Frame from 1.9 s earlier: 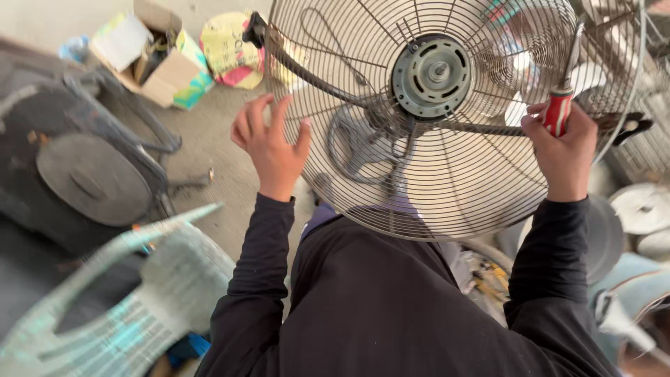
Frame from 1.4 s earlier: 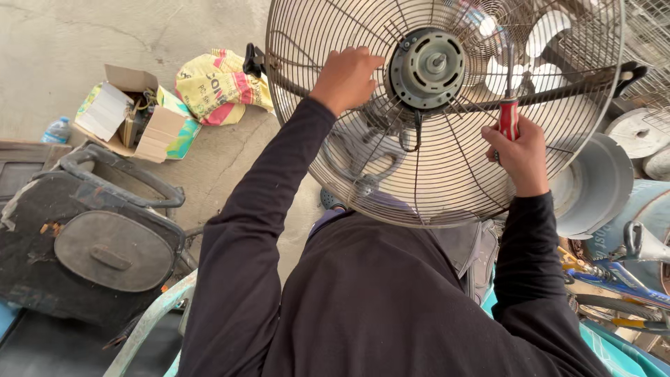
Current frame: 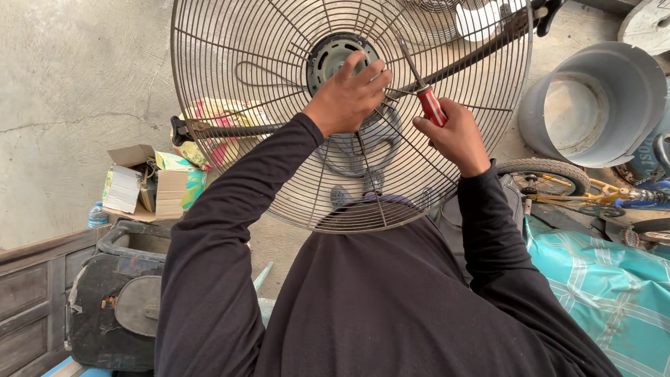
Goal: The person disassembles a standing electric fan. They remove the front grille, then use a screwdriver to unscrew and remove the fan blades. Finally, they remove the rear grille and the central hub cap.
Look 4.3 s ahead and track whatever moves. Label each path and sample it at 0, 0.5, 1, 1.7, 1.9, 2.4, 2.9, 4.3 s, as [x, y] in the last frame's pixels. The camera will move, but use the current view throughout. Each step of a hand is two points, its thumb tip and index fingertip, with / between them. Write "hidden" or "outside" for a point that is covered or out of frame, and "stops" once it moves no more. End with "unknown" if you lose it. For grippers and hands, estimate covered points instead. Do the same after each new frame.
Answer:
standing fan with wire grille: [343, 69] [345, 69] [359, 68] [348, 71] [345, 75] [351, 76] [348, 91] [349, 82]
red flag-pattern screwdriver: [427, 98] [427, 99] [437, 95] [430, 92] [426, 92] [432, 93] [430, 99] [436, 118]
left hand: [370, 99]/[367, 93] [378, 101]/[367, 91] [379, 94]/[378, 90] [357, 95]/[362, 88] [354, 89]/[357, 86] [357, 93]/[360, 91] [373, 119]/[364, 109] [396, 122]/[374, 99]
right hand: [415, 121]/[430, 123] [415, 120]/[430, 123] [429, 119]/[444, 123] [434, 117]/[440, 115] [433, 119]/[441, 117] [437, 116]/[444, 116] [443, 121]/[451, 114] [391, 100]/[378, 94]

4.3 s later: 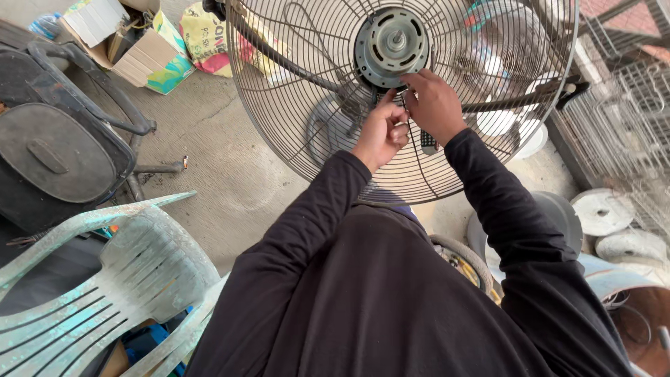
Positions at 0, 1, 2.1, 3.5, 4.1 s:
left hand: [400, 113]/[397, 88] [394, 117]/[405, 94] [401, 130]/[402, 95] stops
right hand: [410, 94]/[405, 80] [405, 89]/[410, 90] [404, 89]/[412, 89] [404, 90]/[412, 88] [404, 91]/[412, 94]

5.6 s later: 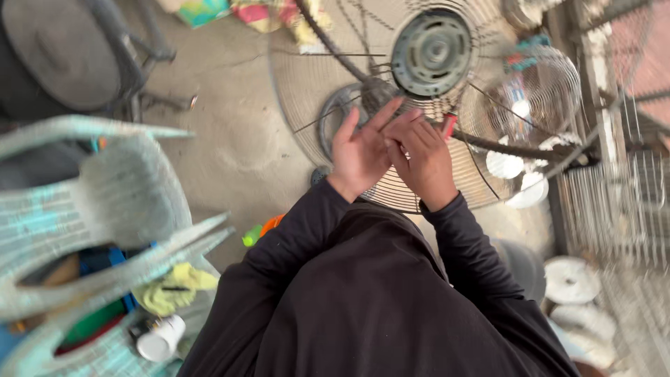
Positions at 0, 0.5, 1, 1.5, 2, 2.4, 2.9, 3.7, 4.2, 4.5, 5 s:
standing fan with wire grille: [432, 55] [432, 55] [432, 55] [432, 55] [432, 55] [432, 55] [432, 55] [432, 55] [432, 55] outside [493, 17]
red flag-pattern screwdriver: [449, 124] [449, 124] [449, 124] [449, 124] [449, 124] [449, 124] [449, 124] [449, 124] [449, 124] [474, 90] [478, 96]
small metal screw: hidden [380, 181] [293, 202] [176, 177] [67, 71] hidden hidden hidden hidden hidden hidden
left hand: [352, 104]/[402, 98] [300, 169]/[356, 121] [284, 197]/[295, 191] [184, 179]/[187, 174] [70, 75]/[65, 71] [51, 30]/[46, 25] [59, 34]/[59, 32] [211, 64]/[216, 55] [327, 40]/[327, 18] [356, 62]/[359, 27] [372, 48]/[378, 32]
right hand: [392, 145]/[392, 138] [378, 186]/[377, 177] [294, 204]/[284, 189] [177, 187]/[141, 169] [106, 70]/[100, 60] [126, 49]/[127, 45] [165, 77]/[167, 75] [199, 53]/[203, 48] [400, 119]/[411, 120] [467, 118]/[493, 125] [462, 124]/[472, 130]

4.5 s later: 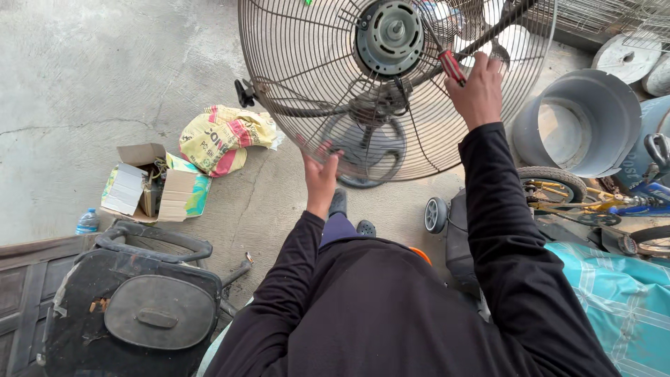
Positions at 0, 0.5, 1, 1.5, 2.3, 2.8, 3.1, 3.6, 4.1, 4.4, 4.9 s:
standing fan with wire grille: [390, 40] [406, 38] [406, 48] [387, 47] [387, 60] [380, 58] [376, 53] [372, 53] [371, 50] [368, 49] [367, 44]
red flag-pattern screwdriver: [450, 65] [452, 88] [455, 106] [457, 86] [427, 98] [395, 82] [396, 78] [401, 83] [404, 85] [401, 82] [404, 79]
left hand: [333, 156]/[301, 133] [318, 129]/[305, 114] [326, 132]/[307, 115] [344, 171]/[333, 166] [267, 14]/[280, 22] [328, 3]/[345, 24] [330, 7]/[345, 27] [331, 9]/[345, 26] [332, 13]/[343, 28] [333, 15]/[343, 27] [334, 19]/[342, 27]
right hand: [451, 82]/[476, 63] [449, 90]/[461, 83] [452, 94]/[451, 92] [452, 93]/[463, 69] [396, 72]/[412, 57] [343, 25]/[358, 11] [342, 16]/[357, 6] [345, 15]/[361, 14] [350, 19]/[364, 18] [342, 12]/[357, 9] [345, 6]/[361, 10]

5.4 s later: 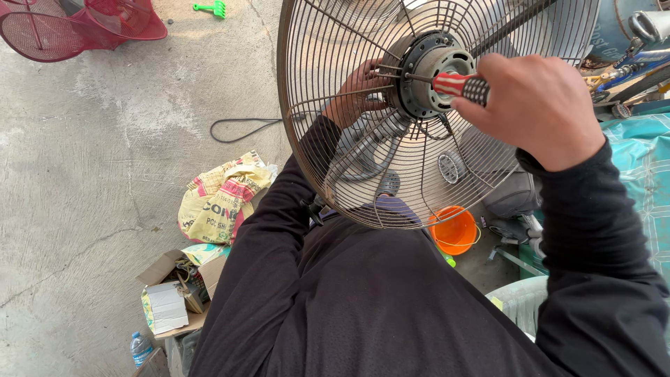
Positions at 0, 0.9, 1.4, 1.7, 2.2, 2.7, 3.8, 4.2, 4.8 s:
standing fan with wire grille: [433, 76] [450, 96] stops
red flag-pattern screwdriver: [452, 85] [476, 65] [481, 60] [481, 62] [474, 64] [478, 60] [467, 57] [476, 59] [475, 56]
left hand: [388, 68]/[393, 68] [464, 77]/[490, 48] [467, 86]/[477, 66] [462, 88]/[460, 63] [464, 86]/[474, 62] [465, 84]/[467, 65] [466, 84]/[460, 65] stops
right hand: [462, 101]/[490, 82] [497, 59]/[498, 44] [487, 66]/[515, 53] [483, 82]/[527, 67] [489, 79]/[512, 66] [493, 71]/[530, 59] [483, 71]/[514, 61] [501, 90]/[531, 48] [491, 73]/[515, 31]

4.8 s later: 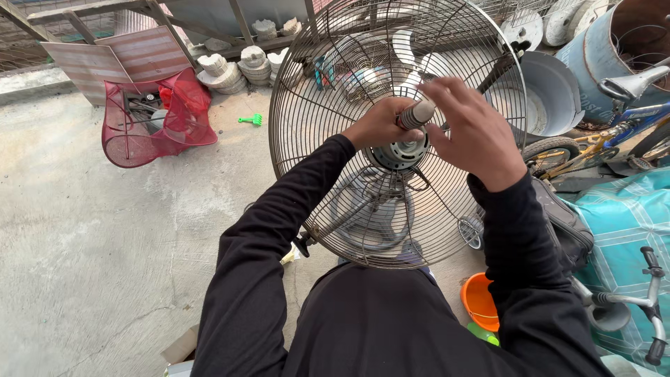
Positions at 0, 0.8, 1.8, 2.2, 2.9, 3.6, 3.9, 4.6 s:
red flag-pattern screwdriver: [415, 116] [413, 121] [412, 119] [410, 121] [412, 114] [467, 125] [485, 140] [484, 171]
left hand: [421, 139]/[415, 125] [418, 141]/[413, 126] [419, 139]/[418, 123] [419, 140]/[417, 124] [420, 136]/[409, 128] [375, 125]/[368, 130] [376, 130]/[368, 137] [360, 152]/[358, 145]
right hand: [415, 122]/[425, 94] [416, 132]/[432, 113] [417, 124]/[426, 97] [417, 136]/[412, 97] [414, 133]/[432, 96] [495, 123]/[504, 122] [520, 138]/[518, 138] [520, 168]/[514, 166]

